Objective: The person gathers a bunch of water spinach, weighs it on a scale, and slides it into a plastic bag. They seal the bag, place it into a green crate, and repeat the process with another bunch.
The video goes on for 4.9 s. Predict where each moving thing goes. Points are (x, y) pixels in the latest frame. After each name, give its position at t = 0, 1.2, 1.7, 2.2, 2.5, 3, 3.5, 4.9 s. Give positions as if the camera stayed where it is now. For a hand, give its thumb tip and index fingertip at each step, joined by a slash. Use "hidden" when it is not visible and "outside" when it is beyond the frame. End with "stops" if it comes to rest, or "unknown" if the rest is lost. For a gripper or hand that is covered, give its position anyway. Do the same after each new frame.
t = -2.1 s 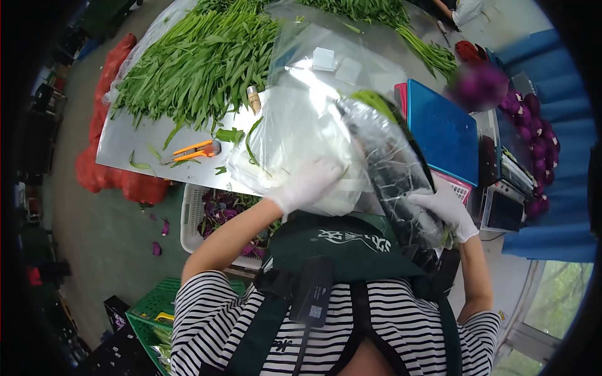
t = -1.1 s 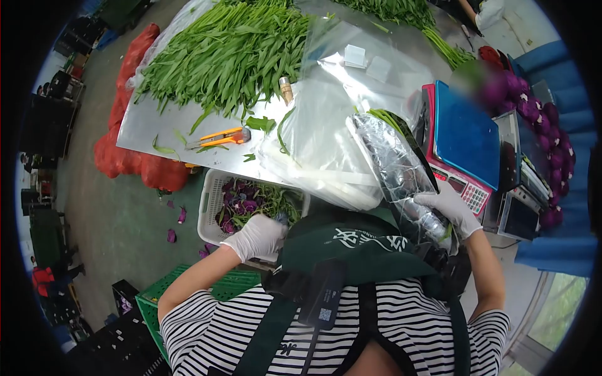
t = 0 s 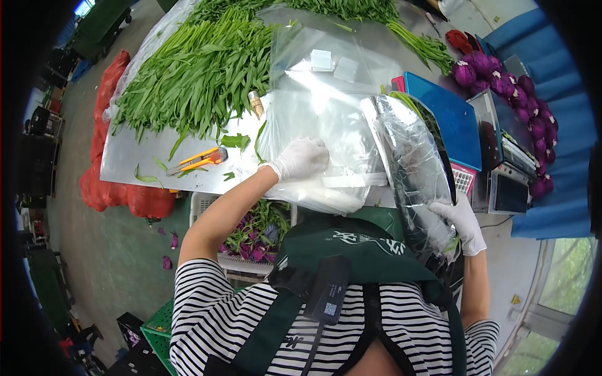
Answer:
black taped wrapping sheet: (416, 169) (395, 182) (396, 166) (397, 181) (388, 152) (396, 127) (375, 135) (381, 128)
clear plastic bag: (322, 118) (323, 97) (330, 98) (333, 103) (329, 107) (329, 84) (332, 88) (328, 102)
bunch of water spinach: (409, 108) (379, 130) (375, 115) (373, 102) (372, 95) (361, 84) (347, 71) (365, 72)
left hand: (323, 168)/(323, 162) (358, 106)/(354, 104) (315, 98)/(309, 93) (376, 111)/(373, 104) (349, 140)/(322, 103) (332, 124)/(325, 108) (323, 109)/(340, 107) (343, 163)/(330, 155)
right hand: (432, 207)/(433, 196) (411, 209)/(409, 187) (421, 207)/(417, 191) (401, 190)/(400, 176) (401, 169)/(400, 151) (414, 149)/(410, 140) (387, 148)/(383, 134) (388, 141)/(389, 128)

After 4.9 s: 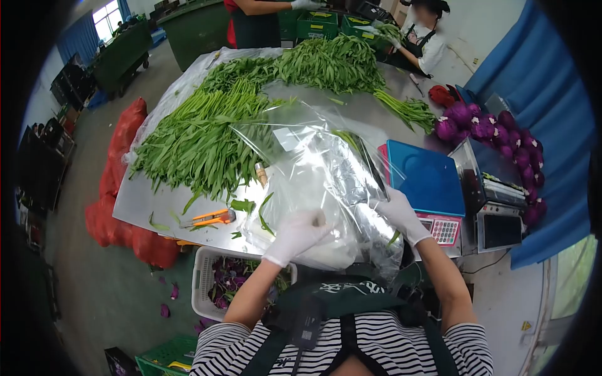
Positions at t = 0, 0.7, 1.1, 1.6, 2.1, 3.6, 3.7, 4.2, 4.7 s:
black taped wrapping sheet: (365, 193) (347, 187) (348, 180) (341, 174) (336, 177) (339, 77) (333, 72) outside (429, 172)
clear plastic bag: (320, 174) (323, 151) (334, 162) (324, 174) (330, 182) (333, 86) (327, 81) (336, 75) (351, 64)
bunch of water spinach: (350, 146) (327, 141) hidden hidden hidden (326, 106) (320, 103) (333, 85) (348, 73)
left hand: (333, 224)/(322, 218) (414, 212)/(418, 198) (321, 174)/(318, 168) (308, 190)/(317, 183) (312, 190)/(333, 187) (311, 139)/(277, 106) (317, 136)/(278, 96) (319, 98)/(285, 65) (318, 48)/(317, 49)
right hand: (371, 203)/(372, 192) (366, 207)/(371, 183) (361, 187)/(361, 173) (351, 181)/(352, 172) (343, 173)/(347, 164) (385, 42)/(385, 35) (384, 20)/(382, 15) unknown

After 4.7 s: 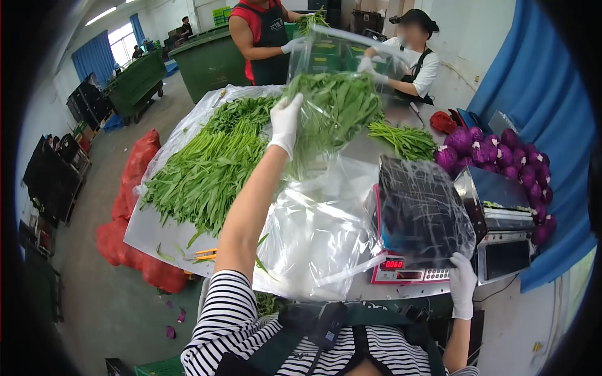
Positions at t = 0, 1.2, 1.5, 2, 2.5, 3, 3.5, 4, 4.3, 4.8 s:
clear plastic bag: (334, 108) (281, 186) (290, 170) (290, 275) stops
bunch of water spinach: (331, 118) (283, 204) (288, 187) (286, 276) stops
left hand: (300, 95)/(301, 95) (261, 230)/(248, 204) (246, 206)/(246, 193) (283, 254)/(277, 247) (286, 248)/(283, 230) (265, 249)/(254, 229) (265, 245)/(257, 230) (266, 245)/(258, 230) (270, 245)/(263, 230) (274, 244)/(267, 231)
right hand: (455, 269)/(456, 260) (338, 129)/(324, 129) (397, 140)/(381, 133) (376, 294)/(369, 285) (342, 272)/(336, 265) (321, 265)/(320, 254) (319, 261)/(319, 256) (319, 259)/(317, 254) (318, 259)/(317, 259) (343, 278)/(343, 281)

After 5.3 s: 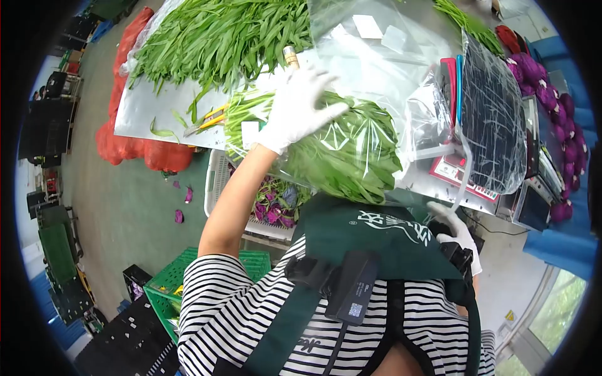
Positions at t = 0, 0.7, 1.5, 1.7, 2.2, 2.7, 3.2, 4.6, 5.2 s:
clear plastic bag: (329, 146) (333, 111) outside hidden (382, 117) (363, 131) (357, 131) (354, 139) (366, 121)
bunch of water spinach: (327, 148) (319, 120) outside hidden (382, 101) (365, 113) (359, 117) (355, 128) (367, 117)
left hand: (340, 103)/(331, 74) (272, 52)/(282, 58) outside outside (289, 124)/(288, 116) (286, 192)/(289, 200) (283, 189)/(286, 196) (281, 207)/(281, 208) (294, 191)/(308, 177)
right hand: (435, 236)/(434, 209) (449, 192)/(447, 183) unknown

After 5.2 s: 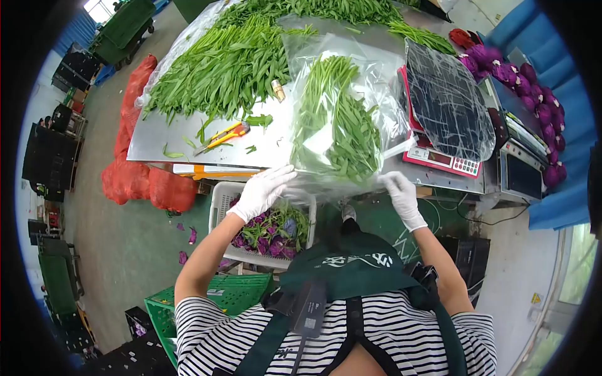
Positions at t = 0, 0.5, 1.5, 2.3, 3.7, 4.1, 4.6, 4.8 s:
clear plastic bag: (337, 120) (339, 110) (329, 106) (109, 250) outside outside stops
bunch of water spinach: (337, 118) (339, 110) (329, 106) (109, 250) outside outside stops
left hand: (286, 185)/(297, 172) (292, 142)/(287, 129) (322, 114)/(312, 92) (154, 257)/(131, 261) outside outside outside outside
right hand: (379, 184)/(379, 181) (383, 157)/(383, 163) (371, 116)/(363, 118) (53, 160)/(56, 190) outside outside outside outside

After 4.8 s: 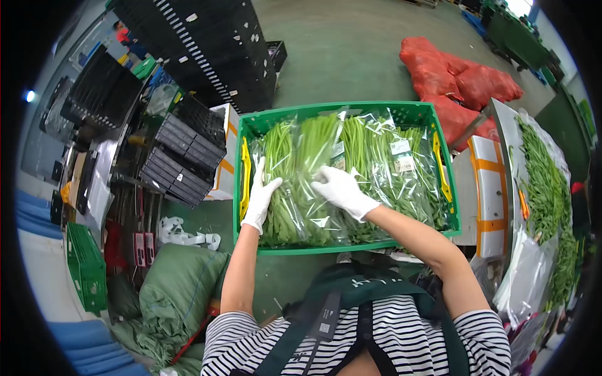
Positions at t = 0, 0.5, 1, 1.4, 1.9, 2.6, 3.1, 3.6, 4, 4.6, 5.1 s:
clear plastic bag: (279, 180) (279, 181) (280, 182) (281, 179) (282, 181) (290, 181) (290, 184) (286, 184) (287, 185) (297, 183) hidden
bunch of water spinach: (279, 180) (279, 181) (280, 182) (281, 179) (282, 181) (290, 181) (290, 184) (286, 184) (287, 185) (297, 183) hidden
packed bag of water spinach: (317, 174) (329, 181) (329, 181) (329, 181) (329, 181) (329, 181) (329, 181) (329, 181) (329, 181) (329, 181) hidden
packed bag of water spinach: (356, 169) (355, 181) (359, 181) (362, 182) (362, 182) (362, 182) (362, 182) (362, 182) (362, 182) (362, 182) hidden
left hand: (280, 181)/(264, 158) (282, 182)/(268, 159) (282, 182)/(269, 160) (283, 182)/(271, 160) (285, 181)/(271, 159) (297, 182)/(279, 159) (292, 177)/(272, 159) (287, 174)/(268, 162) (295, 175)/(275, 163) (307, 174)/(282, 152) (330, 180)/(323, 155)
right hand: (313, 185)/(321, 181) (353, 184)/(363, 177) (354, 175)/(365, 163) (375, 176)/(378, 171) (404, 176)/(415, 166) (418, 178)/(426, 165) (394, 178)/(406, 170) (397, 176)/(413, 168) (390, 180)/(398, 186) (386, 188)/(393, 165) (443, 233)/(449, 214)

